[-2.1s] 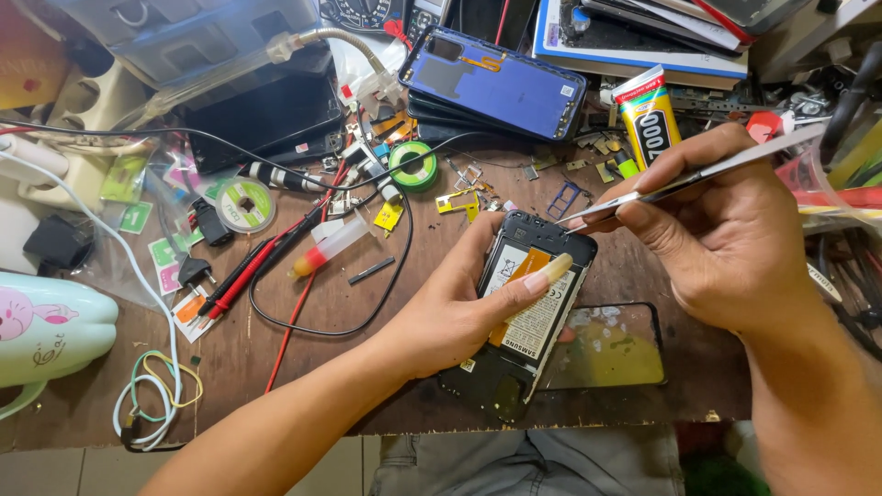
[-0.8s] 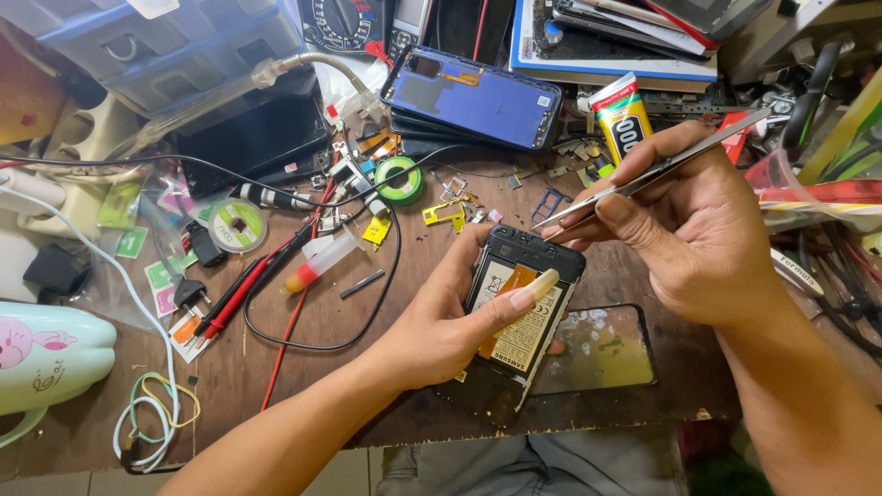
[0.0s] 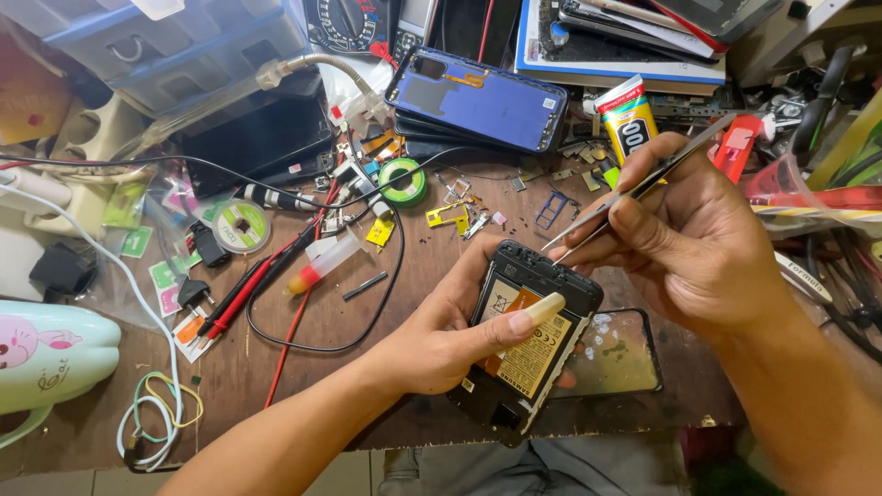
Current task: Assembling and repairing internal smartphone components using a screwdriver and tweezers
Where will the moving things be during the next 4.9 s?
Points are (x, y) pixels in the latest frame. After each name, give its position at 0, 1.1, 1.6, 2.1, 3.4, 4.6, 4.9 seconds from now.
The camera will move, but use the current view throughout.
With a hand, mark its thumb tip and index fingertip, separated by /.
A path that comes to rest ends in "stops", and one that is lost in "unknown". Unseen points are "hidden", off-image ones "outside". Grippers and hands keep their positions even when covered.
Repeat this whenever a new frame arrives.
opened Samsung smartphone: (524, 340) (517, 327) (498, 305) (492, 309) (491, 308) (462, 332) (466, 300)
metal tweezers: (642, 186) (645, 170) (710, 213) (679, 232) (678, 163) hidden hidden
black plastic speaker cover: (550, 271) (539, 252) (504, 219) (503, 220) (561, 223) stops
small blue circuit board: hidden hidden hidden hidden (511, 231) (516, 266) (544, 251)
left hand: (526, 321)/(537, 273) (521, 299)/(524, 242) (501, 267)/(497, 228) (499, 265)/(500, 228) (481, 245)/(503, 187) (492, 346)/(500, 237) (415, 229)/(447, 192)
right hand: (617, 206)/(627, 185) (618, 183)/(628, 168) (614, 223)/(663, 196) (593, 233)/(619, 217) (653, 187)/(676, 126) (551, 290)/(523, 286) (570, 292)/(556, 275)

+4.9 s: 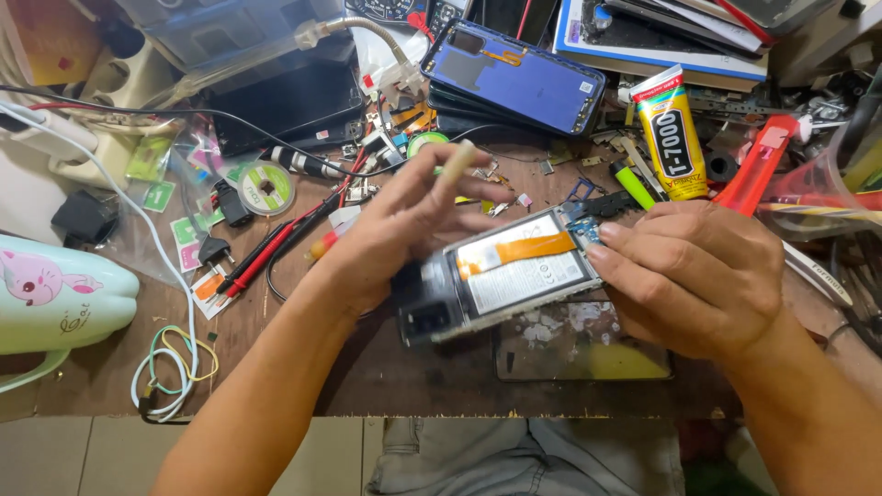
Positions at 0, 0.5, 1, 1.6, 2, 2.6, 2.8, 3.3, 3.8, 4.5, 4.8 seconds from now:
opened Samsung smartphone: (499, 276) (507, 237) (497, 260) (503, 256) (495, 276) (498, 282) (496, 281) (499, 278) (502, 276) (514, 273) (515, 264)
metal tweezers: hidden hidden (670, 206) (670, 206) (670, 206) (648, 177) (647, 180) (678, 154) (663, 191) (658, 248) (643, 267)
small blue circuit board: (583, 231) (593, 231) (583, 257) (587, 257) (573, 282) (579, 285) (576, 286) (574, 281) (573, 277) (574, 269) (570, 263)
left hand: (457, 198)/(483, 168) (537, 303)/(526, 205) (522, 310)/(543, 239) (513, 275)/(548, 233) (520, 349)/(542, 265) (532, 333)/(540, 272) (532, 332)/(541, 273) (524, 324)/(537, 266) (526, 324)/(537, 264) (535, 313)/(537, 252) (534, 299)/(526, 249)
right hand: (608, 274)/(593, 257) (590, 257)/(587, 256) (630, 320)/(647, 220) (625, 206)/(641, 215) (669, 155)/(679, 156) (647, 199)/(682, 181) (649, 196)/(680, 186) (701, 142)/(713, 141) (708, 192)/(662, 185) (607, 255)/(610, 247) (604, 272)/(596, 260)

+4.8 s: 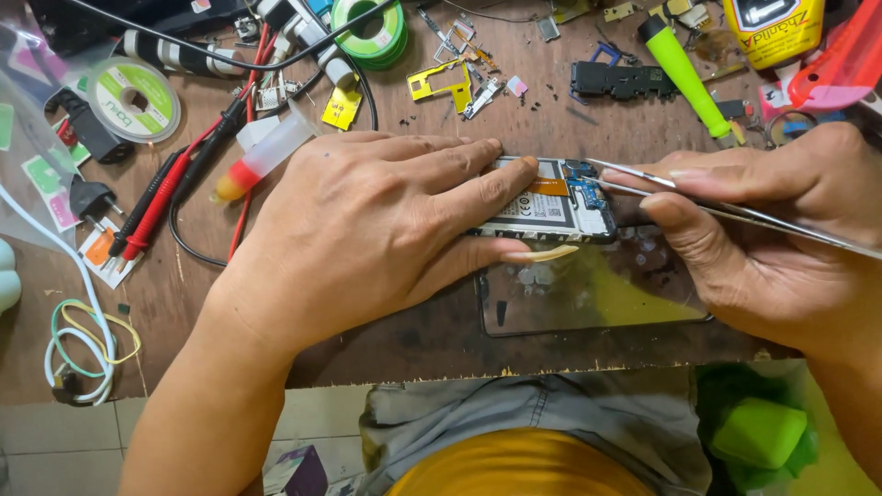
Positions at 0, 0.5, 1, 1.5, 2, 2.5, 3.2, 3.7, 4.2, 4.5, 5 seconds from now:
opened Samsung smartphone: (503, 197) (503, 199) (503, 201) (500, 203) (493, 208) (480, 212) stops
metal tweezers: (737, 211) (739, 230) (740, 241) (727, 261) (750, 230) (791, 287) (712, 332) (805, 281) (712, 298) (707, 297) (672, 308)
left hand: (532, 249)/(520, 172) (529, 251)/(522, 169) (528, 253)/(526, 172) (529, 255)/(530, 174) (531, 267)/(526, 182) (525, 277)/(519, 192) (537, 272)/(530, 182) (531, 290)/(518, 192) (535, 280)/(563, 183) (532, 276)/(567, 194) (538, 269)/(567, 180)
right hand: (637, 195)/(622, 175) (630, 214)/(596, 181) (623, 213)/(602, 177) (622, 226)/(648, 214) (653, 215)/(643, 199) (672, 263)/(694, 231) (627, 294)/(654, 276) (683, 244)/(698, 210) (622, 262)/(640, 235) (617, 252)/(637, 232) (611, 264)/(629, 247)

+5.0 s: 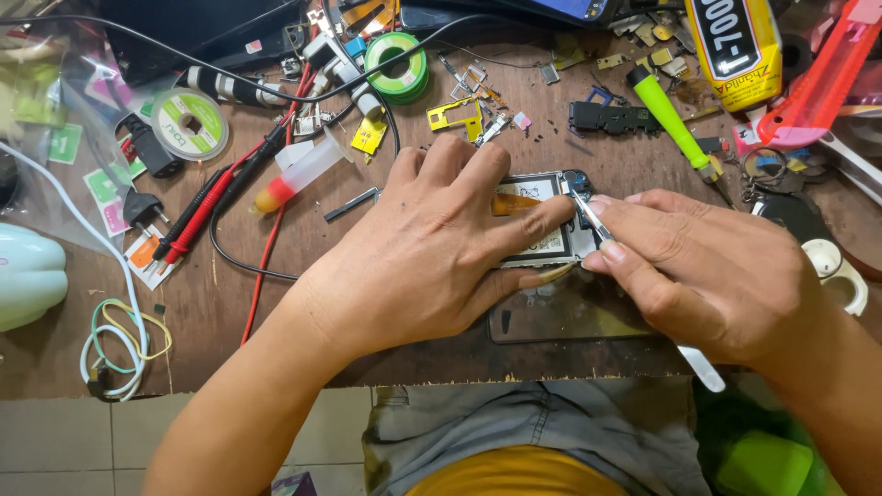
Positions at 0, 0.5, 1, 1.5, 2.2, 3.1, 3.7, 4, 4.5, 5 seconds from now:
metal tweezers: (645, 289) (654, 277) (796, 208) (649, 188) (568, 270) (628, 243) (684, 116) (679, 127) (664, 143) (676, 146)
small blue circuit board: (582, 201) (582, 207) (582, 213) (577, 217) (573, 213) (606, 179) (569, 137) (558, 137) (545, 157) (548, 161)
left hand: (539, 275)/(563, 197) (528, 277)/(566, 205) (532, 290)/(562, 217) (501, 293)/(477, 186) (507, 285)/(474, 193) (502, 280)/(482, 182) (536, 127)/(553, 119) (521, 116)/(516, 142) (516, 132)/(510, 152) (515, 125)/(514, 170)
right hand: (603, 271)/(618, 254) (627, 282)/(618, 250) (683, 185)/(686, 181) (594, 223)/(606, 162) (580, 229)/(592, 234) (622, 197)/(644, 213) (606, 135)/(718, 161) (601, 138)/(593, 131) (572, 161)/(572, 129) (580, 157)/(582, 126)

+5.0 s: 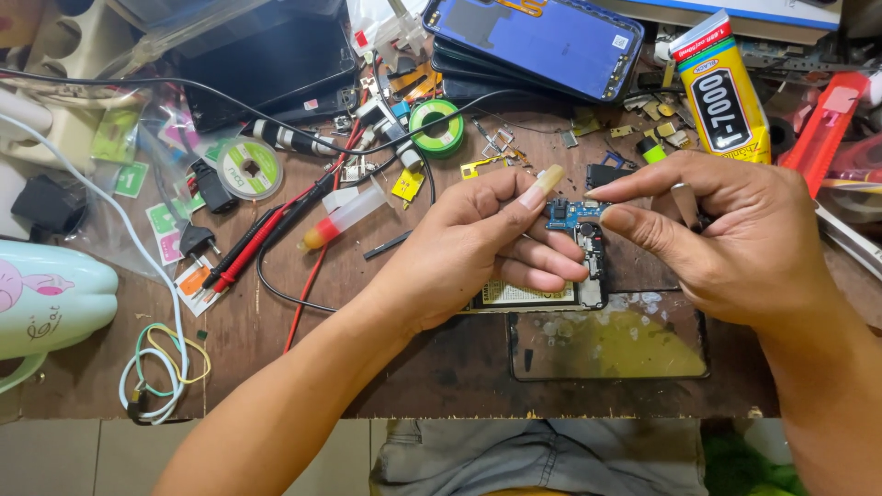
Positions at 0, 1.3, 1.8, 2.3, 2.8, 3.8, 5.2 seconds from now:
metal tweezers: (686, 207) (680, 222) (667, 209) (658, 199) (667, 203) (659, 207) (722, 224)
small blue circuit board: (575, 214) (567, 215) (573, 207) (570, 211) (572, 217) (564, 209) (591, 200)
left hand: (550, 184)/(545, 221) (541, 180)/(542, 211) (545, 192)/(540, 238) (544, 198)/(534, 243) (545, 200)/(535, 248) (541, 181)/(536, 214) (563, 236)/(579, 202)
right hand: (601, 211)/(603, 185) (588, 228)/(590, 195) (604, 208)/(605, 221) (601, 213)/(598, 226) (604, 220)/(600, 229) (593, 221)/(678, 247) (598, 208)/(623, 169)

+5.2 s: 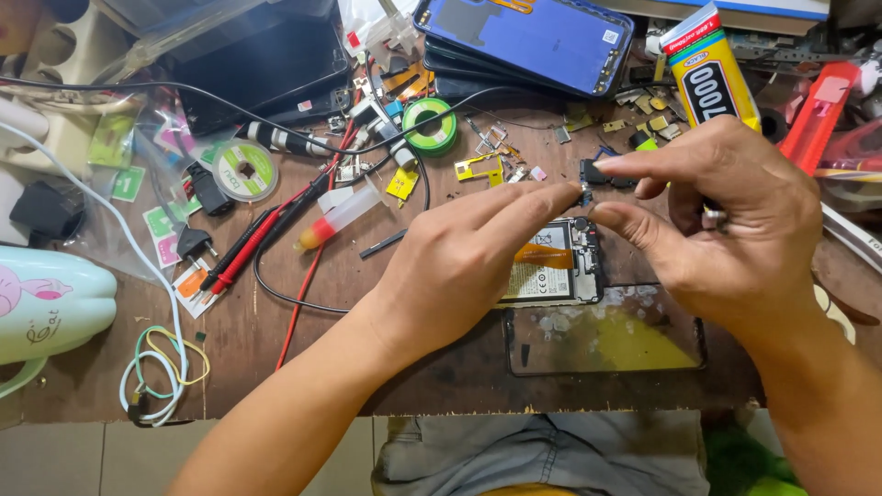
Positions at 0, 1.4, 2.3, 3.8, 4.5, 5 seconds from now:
metal tweezers: (714, 218) (672, 287) (637, 295) (738, 177) (716, 190) (716, 193)
small blue circuit board: (584, 196) (577, 213) (564, 212) (548, 201) (553, 222) (553, 226)
left hand: (557, 232)/(572, 198) (546, 202)/(564, 196) (541, 194)/(565, 184) (532, 173)/(530, 164) (540, 190)/(539, 172) (544, 195)/(540, 175)
right hand: (592, 204)/(615, 165) (610, 227)/(605, 206) (603, 237)/(584, 220) (655, 198)/(667, 169) (586, 213)/(612, 192) (583, 210)/(603, 196)

